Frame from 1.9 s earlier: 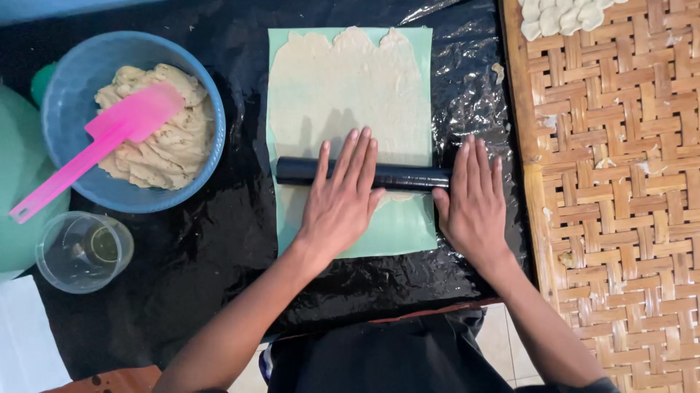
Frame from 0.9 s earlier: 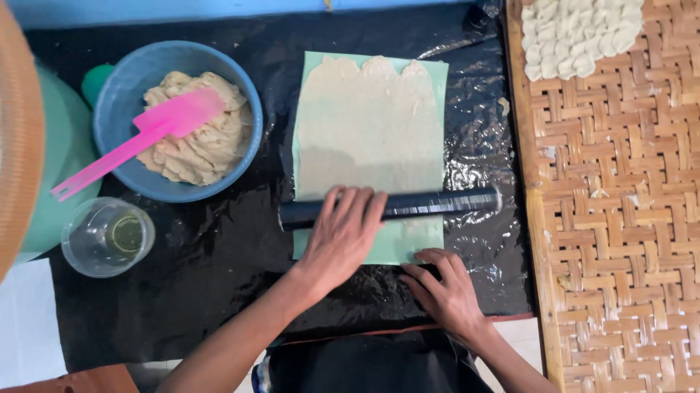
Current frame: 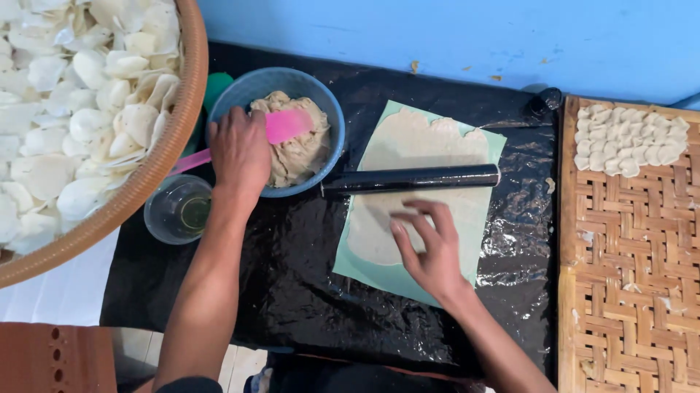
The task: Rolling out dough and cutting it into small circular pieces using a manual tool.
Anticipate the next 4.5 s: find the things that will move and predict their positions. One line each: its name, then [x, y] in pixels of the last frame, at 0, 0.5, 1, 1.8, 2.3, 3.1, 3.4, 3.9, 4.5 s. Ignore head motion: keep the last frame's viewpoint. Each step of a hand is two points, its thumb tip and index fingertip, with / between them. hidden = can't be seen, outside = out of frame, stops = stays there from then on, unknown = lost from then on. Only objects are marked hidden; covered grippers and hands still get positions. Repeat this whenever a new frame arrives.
pink spatula: [243, 142] [244, 115] [246, 113] [272, 123] [337, 214] [427, 244] [417, 240] [419, 240] [430, 233]
small lump of dough: hidden hidden hidden [336, 91] [419, 169] [505, 245] [494, 242] [508, 240] [496, 248]
left hand: [258, 127]/[259, 125] [251, 116]/[250, 101] [262, 100]/[258, 100] [292, 106]/[286, 113] [349, 204]/[343, 208] [419, 253]/[464, 240] [413, 251]/[448, 238] [423, 248]/[458, 231] [443, 237]/[465, 234]
right hand: [394, 226]/[395, 215] [333, 144]/[357, 112] [329, 146]/[351, 113] [332, 147]/[351, 116] [420, 308]/[402, 279] [478, 287]/[476, 270] stops

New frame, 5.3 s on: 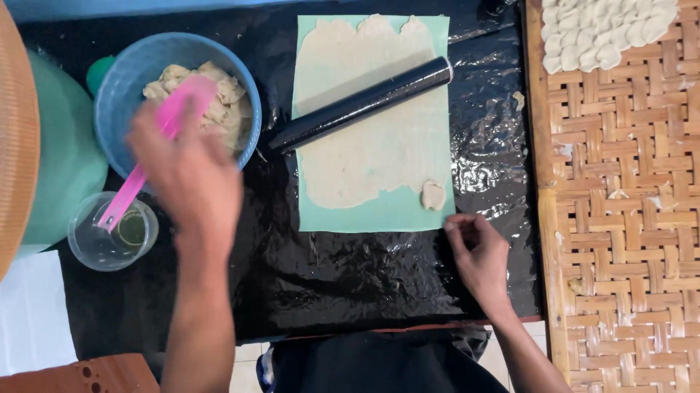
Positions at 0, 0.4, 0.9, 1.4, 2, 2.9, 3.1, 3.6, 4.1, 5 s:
black rolling pin: [359, 106] [360, 103] [398, 194] [398, 199] [405, 140] [403, 193] [402, 179] [406, 173] [410, 146] [402, 205]
left hand: [220, 133]/[201, 98] [346, 128]/[348, 95] [369, 199]/[391, 176] [401, 210]/[398, 164] [414, 118]/[402, 76] [412, 220]/[412, 174] [418, 189]/[412, 145] [423, 176]/[408, 128] [428, 104]/[410, 62] [382, 235]/[403, 192]
right hand: [452, 223]/[455, 218] [437, 230]/[442, 228] [486, 211]/[492, 214] [457, 198]/[476, 158] [487, 81]/[517, 54] [456, 182]/[480, 145] [458, 155]/[481, 118] [462, 143]/[493, 106] [481, 79]/[510, 51] [455, 227]/[487, 193]

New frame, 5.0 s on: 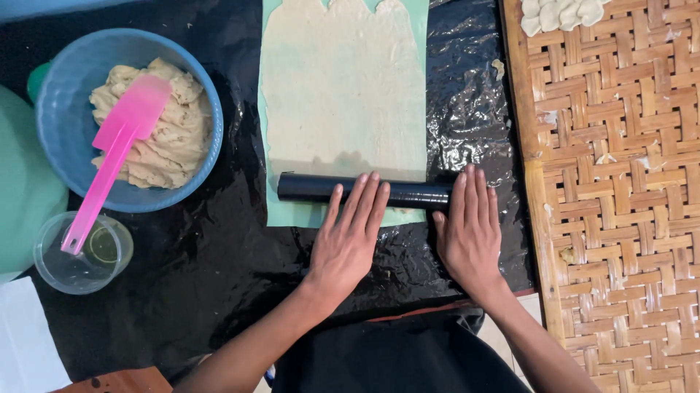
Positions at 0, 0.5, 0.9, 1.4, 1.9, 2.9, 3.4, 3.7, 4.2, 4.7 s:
black rolling pin: [383, 193] [381, 212] [378, 193] [387, 220] [414, 212] [418, 208] [399, 221] [380, 227] [384, 225] [405, 235]
left hand: [364, 227]/[381, 181] [360, 224]/[370, 196] [371, 205]/[374, 182] [376, 238]/[385, 211] [402, 261]/[385, 236] [434, 269]/[405, 234] [408, 267]/[377, 241] [406, 274]/[365, 246] [397, 275]/[366, 242] [414, 271]/[384, 246]
right hand: [437, 212]/[467, 174] [442, 239]/[450, 207] [455, 199]/[458, 173] [465, 205]/[468, 185] [412, 181]/[407, 153] [413, 157]/[399, 132] [361, 164]/[353, 129] [296, 174]/[297, 126] [456, 114]/[416, 78] [385, 190]/[370, 156]

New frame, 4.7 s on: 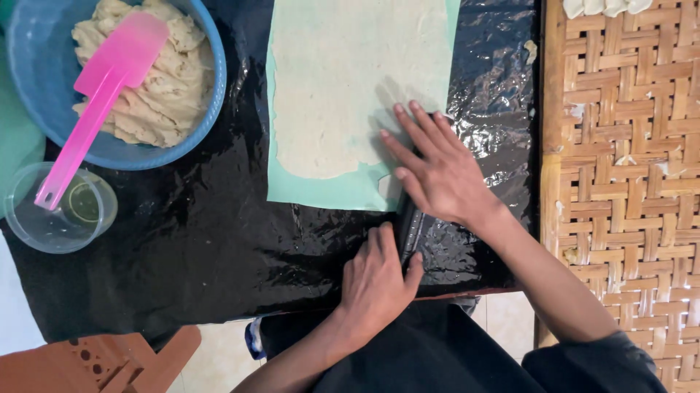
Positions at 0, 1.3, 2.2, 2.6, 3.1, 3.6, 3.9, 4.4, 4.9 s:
black rolling pin: [413, 221] [403, 217] [420, 224] [397, 216] [362, 192] [295, 166] [305, 167] [269, 127] [278, 117]
pink spatula: [105, 96] [105, 96] [105, 96] [105, 96] [105, 96] [105, 96] [105, 96] [105, 96] [90, 115]
green sheet with flattened dough: [360, 82] [360, 82] [360, 82] [360, 82] [360, 82] [375, 83] [406, 79] [423, 57] [426, 59]
left hand: [418, 258]/[389, 229] [409, 254]/[380, 242] [425, 268]/[400, 237] [409, 260]/[374, 242] [369, 248]/[342, 221] [317, 207]/[270, 188] [325, 206]/[290, 187] [272, 161]/[229, 140] [65, 137]/[50, 123]
right hand: [398, 170]/[384, 131] [380, 181]/[369, 135] [396, 215]/[391, 167] [333, 213]/[327, 150] [358, 197]/[354, 162] [450, 211]/[442, 203] [478, 210]/[472, 205] [502, 189]/[496, 181] [407, 162]/[405, 147]

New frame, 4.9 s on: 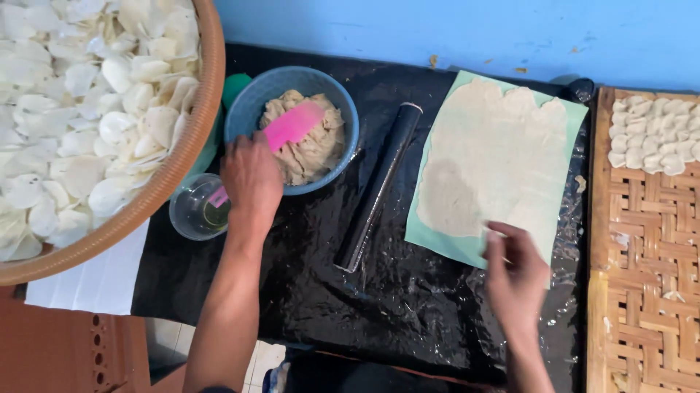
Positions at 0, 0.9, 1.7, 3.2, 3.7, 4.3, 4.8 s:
black rolling pin: [378, 187] [378, 187] [378, 187] [378, 187] [378, 187] [378, 187] [455, 236]
pink spatula: [266, 147] [280, 132] [308, 159] [466, 220] [465, 220] [390, 172] [394, 171]
small lump of dough: hidden hidden [364, 106] [544, 243] [556, 237] [520, 254] [520, 254]
left hand: [264, 152]/[260, 142] [298, 124]/[290, 128] [323, 146]/[312, 146] [465, 226]/[499, 226] [464, 225]/[504, 220] [406, 206]/[395, 176] [439, 251]/[450, 214]
right hand: [491, 235]/[490, 225] [345, 153]/[369, 120] [354, 172]/[368, 146] [515, 284]/[502, 290] [509, 283]/[496, 291] [492, 303]/[475, 308] [482, 314]/[467, 321]

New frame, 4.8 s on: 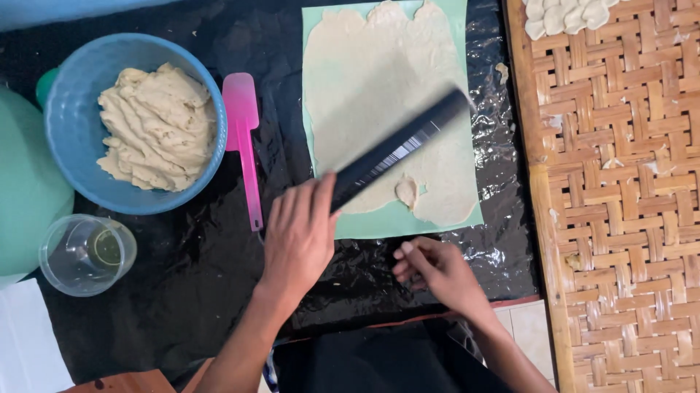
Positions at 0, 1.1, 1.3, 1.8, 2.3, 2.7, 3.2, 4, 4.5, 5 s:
black rolling pin: [366, 171] [415, 158] [413, 158] [411, 154] [403, 183] [399, 200] [392, 169] [390, 207] [389, 213] [377, 202]
left hand: [336, 213]/[328, 170] [414, 136]/[398, 82] [394, 176]/[401, 134] [396, 171]/[401, 119] [385, 225]/[386, 174] [367, 208]/[377, 181] [370, 184]/[376, 143] [382, 265]/[373, 213] [360, 227]/[368, 207] [360, 220]/[358, 203]
right hand: [412, 245]/[401, 256] [473, 127]/[511, 90] [477, 129]/[512, 95] [473, 144]/[505, 107] [457, 205]/[491, 166] [456, 241]/[465, 203] [453, 153]/[461, 136] [445, 240]/[455, 200] [449, 233]/[453, 206] [459, 202]/[464, 173]

